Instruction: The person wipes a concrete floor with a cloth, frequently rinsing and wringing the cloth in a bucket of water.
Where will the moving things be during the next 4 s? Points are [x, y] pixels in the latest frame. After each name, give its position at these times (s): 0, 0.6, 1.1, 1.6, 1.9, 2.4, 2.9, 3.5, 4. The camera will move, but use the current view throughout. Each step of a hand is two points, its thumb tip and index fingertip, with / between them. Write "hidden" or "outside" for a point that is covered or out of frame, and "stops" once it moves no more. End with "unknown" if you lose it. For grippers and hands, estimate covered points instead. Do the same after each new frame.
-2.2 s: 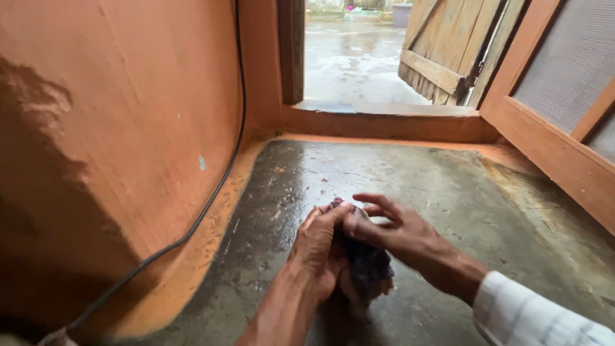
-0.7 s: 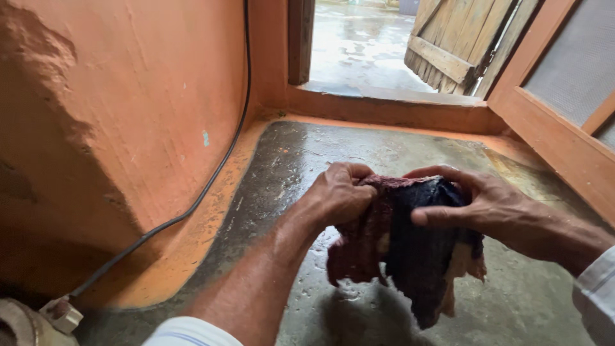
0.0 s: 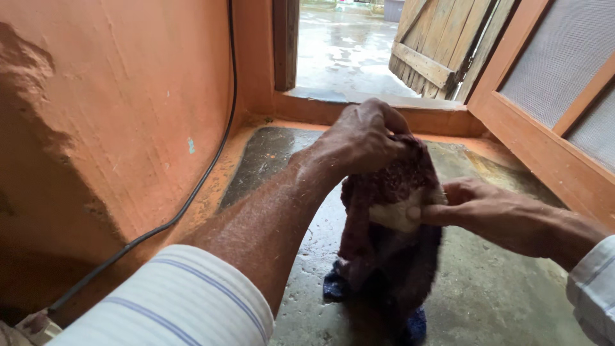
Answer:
striped knitted cleaning cloth: [389, 231] [449, 220] [450, 241] [425, 235] [420, 235] [416, 199] [413, 189] [411, 78] [372, 233]
left hand: [407, 146]/[410, 140] [376, 196]/[389, 243] [402, 209]/[408, 236] [363, 172]/[370, 175] [361, 164]/[361, 175] [349, 107]/[348, 108] [344, 123]/[345, 124] [350, 26]/[356, 15] [317, 260]/[315, 244]
right hand: [419, 207]/[409, 206] [488, 135]/[448, 145] [477, 168]/[449, 172] [494, 181]/[477, 197] [502, 170]/[485, 176] [511, 109]/[493, 123] [465, 135]/[462, 145] [524, 6]/[507, 12] [447, 261]/[441, 255]

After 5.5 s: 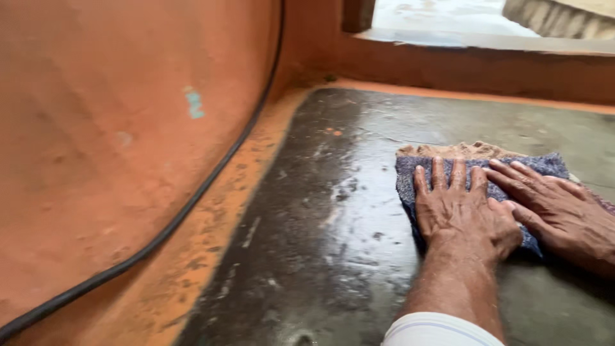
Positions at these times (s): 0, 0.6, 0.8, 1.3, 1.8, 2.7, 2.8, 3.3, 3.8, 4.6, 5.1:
striped knitted cleaning cloth: [485, 192] [366, 192] [332, 205] [248, 263] [237, 283] [324, 230] [356, 227] [569, 235] outside outside outside
left hand: [498, 206]/[472, 163] [369, 199]/[349, 163] [331, 212]/[311, 174] [225, 283]/[198, 233] [224, 284]/[191, 231] [342, 232]/[313, 181] [373, 227]/[343, 177] outside/[572, 185] outside outside outside
right hand: [506, 211]/[485, 169] [385, 204]/[368, 165] [351, 215]/[331, 173] [255, 275]/[232, 224] [241, 280]/[222, 233] [357, 233]/[331, 197] [387, 227]/[361, 192] outside/[586, 203] outside outside outside

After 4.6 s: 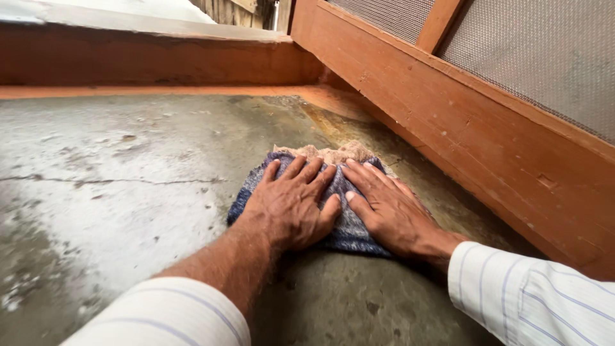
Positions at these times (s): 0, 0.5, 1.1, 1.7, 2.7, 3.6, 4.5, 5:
striped knitted cleaning cloth: [322, 197] [325, 178] [449, 328] [447, 245] outside hidden hidden hidden
left hand: [335, 202]/[327, 164] [334, 185]/[328, 154] outside/[455, 276] [485, 256]/[466, 209] outside/[291, 295] unknown
right hand: [352, 198]/[347, 168] [346, 181]/[346, 155] [489, 336]/[460, 268] [490, 253]/[480, 208] outside/[313, 288] unknown

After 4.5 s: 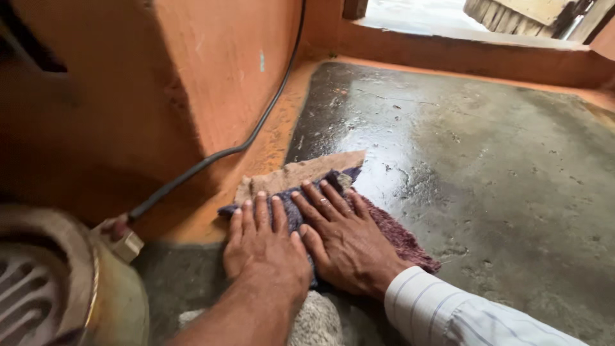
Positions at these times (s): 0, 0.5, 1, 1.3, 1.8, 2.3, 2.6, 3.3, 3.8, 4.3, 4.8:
striped knitted cleaning cloth: [312, 219] [269, 309] outside outside outside outside outside outside outside outside outside
left hand: [294, 236]/[271, 198] [249, 337]/[210, 280] outside/[280, 305] outside/[380, 296] outside/[584, 335] outside outside outside outside outside outside
right hand: [302, 236]/[297, 196] [261, 337]/[247, 275] outside/[320, 314] outside/[422, 313] outside outside outside outside outside outside outside

